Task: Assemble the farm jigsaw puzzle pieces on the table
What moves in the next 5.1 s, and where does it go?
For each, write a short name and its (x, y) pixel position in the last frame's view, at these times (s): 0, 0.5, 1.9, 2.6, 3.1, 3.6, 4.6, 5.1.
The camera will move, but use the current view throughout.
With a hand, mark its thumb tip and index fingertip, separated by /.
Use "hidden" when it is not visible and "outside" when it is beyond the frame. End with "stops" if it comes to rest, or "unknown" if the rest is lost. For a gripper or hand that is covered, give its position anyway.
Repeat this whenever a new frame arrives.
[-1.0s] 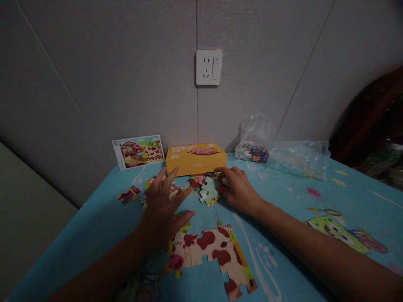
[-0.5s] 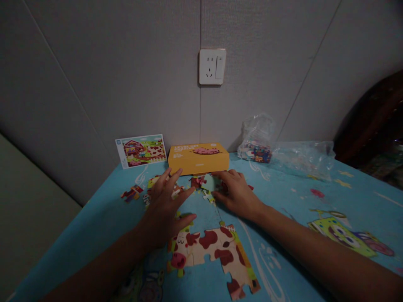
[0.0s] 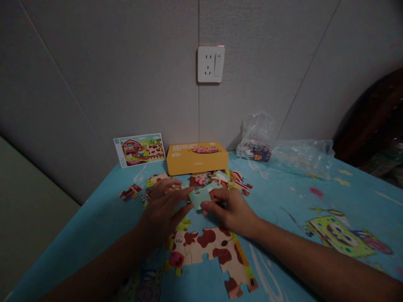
plain pale green puzzle piece: (200, 197) (199, 195) (182, 188) hidden hidden hidden hidden hidden
pale green puzzle piece with white cloud: (220, 177) (220, 177) (203, 195) (197, 200) (196, 202) (181, 183) hidden hidden
red puzzle piece with purple spot: hidden hidden hidden hidden hidden (215, 186) (200, 203) (196, 200)
left hand: (188, 204)/(192, 191) (187, 201)/(189, 195) (183, 199)/(184, 182) (186, 207)/(195, 188) (180, 203)/(191, 191) (171, 189)/(173, 189) (189, 208)/(196, 201) (183, 204)/(186, 205)
right hand: (201, 205)/(205, 214) (204, 196)/(204, 211) (208, 199)/(203, 189) (205, 200)/(210, 211) (203, 203)/(210, 215) (216, 190)/(217, 191) (204, 207)/(200, 191) (212, 205)/(200, 195)

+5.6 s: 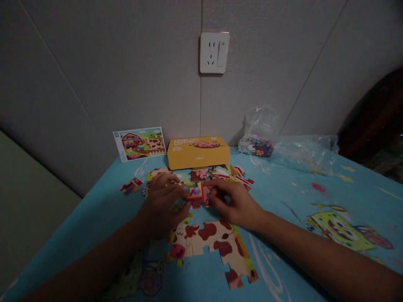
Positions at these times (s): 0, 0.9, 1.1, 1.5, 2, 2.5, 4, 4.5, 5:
red puzzle piece with purple spot: (196, 194) (196, 190) (184, 180) (180, 181) hidden hidden hidden hidden hidden
puzzle piece with red roof and pale sky: (221, 172) (221, 172) (221, 172) (219, 173) (207, 182) (199, 192) (171, 177) (172, 178) hidden
orange and teal puzzle piece: hidden hidden hidden hidden hidden hidden (217, 178) (215, 175) (202, 194)
left hand: (185, 199)/(187, 200) (183, 195)/(184, 196) (176, 186)/(176, 186) (175, 186)/(173, 181) (186, 196)/(185, 173) (188, 199)/(188, 181) (173, 181)/(166, 172) (173, 178)/(167, 171) (192, 202)/(199, 183)
right hand: (212, 200)/(200, 188) (214, 185)/(209, 180) (219, 181)/(225, 168) (220, 180)/(224, 170) (213, 191)/(213, 174) (208, 201)/(206, 180) (217, 186)/(221, 172) (221, 181)/(220, 173) (206, 199)/(209, 198)

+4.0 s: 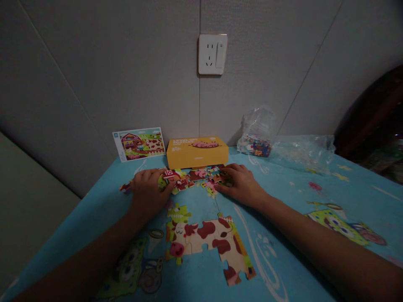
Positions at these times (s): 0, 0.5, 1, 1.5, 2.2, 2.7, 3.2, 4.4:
orange and teal puzzle piece: (216, 178) (214, 175) (201, 193) (168, 175) (180, 179) hidden hidden hidden
brown and lime green puzzle piece: hidden hidden (228, 170) (226, 171) (223, 172) (223, 174) (201, 191) (192, 191)
left hand: (172, 180)/(166, 172) (172, 178)/(167, 171) (191, 201)/(198, 183) (169, 179)/(176, 176) (174, 184)/(178, 181) (177, 186)/(181, 178) (189, 199)/(195, 199) (183, 192)/(187, 185)
right hand: (216, 186)/(219, 172) (220, 181)/(219, 173) (205, 199)/(207, 197) (228, 178)/(226, 171) (232, 171)/(227, 166) (229, 168)/(227, 164) (213, 191)/(211, 180) (237, 168)/(238, 162)

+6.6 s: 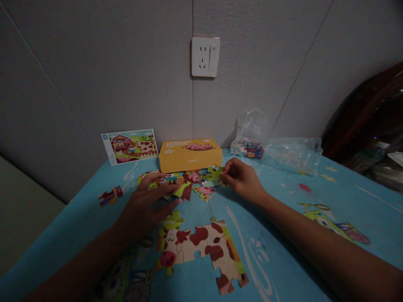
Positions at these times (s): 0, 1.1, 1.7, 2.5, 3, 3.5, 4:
brown and lime green puzzle piece: (183, 191) (184, 192) (186, 192) (163, 190) (163, 190) (163, 190) hidden
dark red barn puzzle piece: (111, 196) (111, 196) (111, 196) (120, 196) (124, 196) (146, 202) (186, 213)
left hand: (174, 198)/(176, 187) (174, 199)/(176, 187) (176, 203)/(178, 190) (117, 194)/(116, 195) (129, 193)/(118, 195) unknown
right hand: (222, 177)/(225, 172) (224, 164)/(228, 168) (221, 173)/(221, 172) (220, 176)/(219, 173) (218, 177)/(216, 173) (216, 178)/(213, 174) (196, 215)/(194, 210)

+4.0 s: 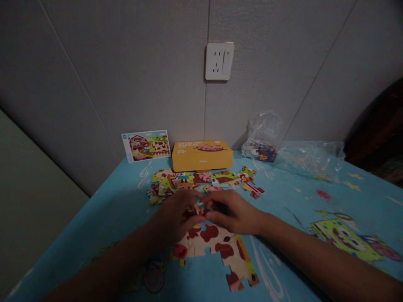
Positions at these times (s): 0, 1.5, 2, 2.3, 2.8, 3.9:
cream and brown cow-body puzzle piece: (164, 176) (164, 176) (160, 176) (159, 173) (178, 190) (209, 262)
left hand: (199, 209)/(197, 194) (159, 174)/(160, 167) (161, 176)/(161, 168) (159, 172)/(157, 168) (171, 182)/(173, 179) (196, 268)/(208, 224)
right hand: (207, 212)/(205, 207) (231, 175)/(231, 176) (230, 176)/(229, 178) (230, 176)/(228, 179) (215, 193)/(214, 192) (225, 256)/(226, 250)

